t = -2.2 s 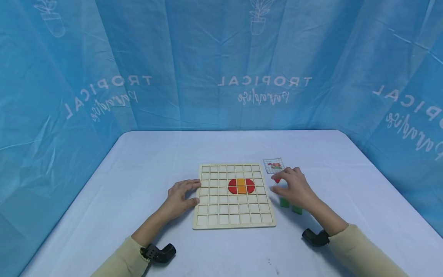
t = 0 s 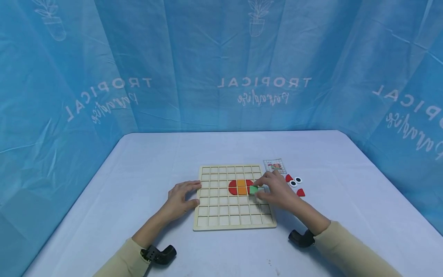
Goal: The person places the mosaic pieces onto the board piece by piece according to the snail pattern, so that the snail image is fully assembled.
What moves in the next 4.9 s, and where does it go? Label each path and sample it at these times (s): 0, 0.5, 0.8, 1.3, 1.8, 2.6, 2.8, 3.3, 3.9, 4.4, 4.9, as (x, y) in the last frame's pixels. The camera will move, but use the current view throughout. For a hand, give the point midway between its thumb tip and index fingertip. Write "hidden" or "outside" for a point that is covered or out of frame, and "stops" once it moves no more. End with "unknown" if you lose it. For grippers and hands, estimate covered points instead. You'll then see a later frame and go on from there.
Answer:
green square tile: (254, 189) (244, 196) stops
red quarter-circle tile: (298, 201) (298, 201) (298, 201) (298, 201) (298, 201) (298, 201) (298, 201) (298, 200) (295, 197) (265, 194) (253, 197)
right hand: (249, 190) (238, 196) (237, 198) (237, 199) (249, 192) (296, 199) (298, 202) (294, 201) (289, 198) (259, 195) (247, 199)

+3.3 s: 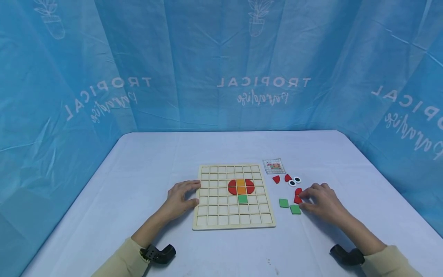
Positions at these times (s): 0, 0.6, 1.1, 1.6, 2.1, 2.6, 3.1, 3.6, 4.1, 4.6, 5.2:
red quarter-circle tile: (298, 200) (294, 197) (264, 193) (252, 197) stops
green square tile: (295, 209) (295, 209) (295, 209) (295, 209) (295, 209) (295, 209) (295, 209) (295, 209) (295, 209) (294, 210) (283, 202)
right hand: (294, 201) (288, 198) (258, 195) (246, 198) (245, 199) (245, 199) (249, 202) (270, 193) (285, 207) (287, 209) (276, 205)

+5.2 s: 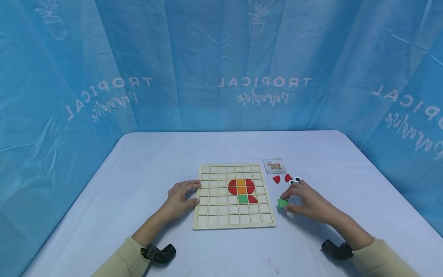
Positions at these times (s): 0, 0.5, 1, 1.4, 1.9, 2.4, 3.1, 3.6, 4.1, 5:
green square tile: (283, 202) (247, 197) (234, 198) stops
red quarter-circle tile: (298, 191) (298, 191) (298, 191) (298, 191) (298, 191) (298, 191) (298, 191) (294, 191) (294, 192) (229, 197)
right hand: (276, 205) (242, 198) (229, 198) (227, 199) (228, 197) (259, 188) (297, 194) (288, 193) (290, 193) (226, 198)

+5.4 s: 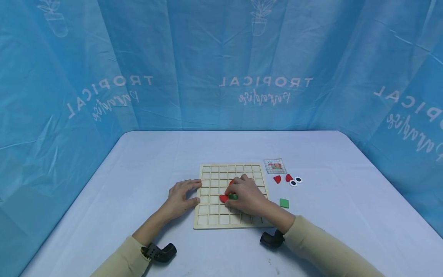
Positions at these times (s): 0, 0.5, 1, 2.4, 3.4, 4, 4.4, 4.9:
green square tile: (284, 203) (284, 203) hidden (278, 198) (225, 190) stops
right hand: (221, 200) (221, 200) (242, 193) (274, 199) (221, 191) (219, 191) (225, 188) (260, 179)

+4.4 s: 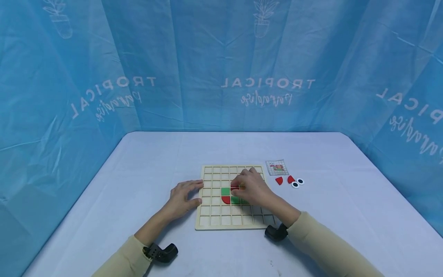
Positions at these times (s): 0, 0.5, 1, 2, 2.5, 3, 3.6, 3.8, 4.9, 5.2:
red quarter-circle tile: (279, 181) (279, 180) (279, 180) (267, 178) (229, 177) (224, 178) (224, 183) stops
right hand: (227, 189) (262, 180) (276, 180) (261, 180) (223, 179) (218, 180) (218, 183) (219, 182) (282, 180) (285, 181)

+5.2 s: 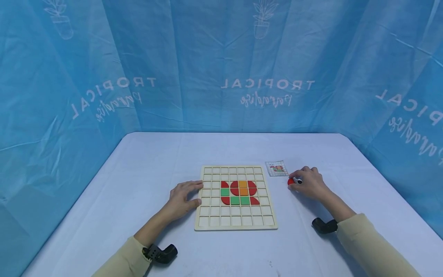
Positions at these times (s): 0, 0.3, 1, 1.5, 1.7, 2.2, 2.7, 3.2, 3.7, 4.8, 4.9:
red quarter-circle tile: (291, 182) (293, 183) (275, 178) (229, 178) (219, 179) (216, 183) stops
right hand: (284, 181) (289, 183) (272, 179) (226, 179) (217, 179) (213, 183) (214, 182) (251, 178) (293, 185) (296, 189) (292, 188)

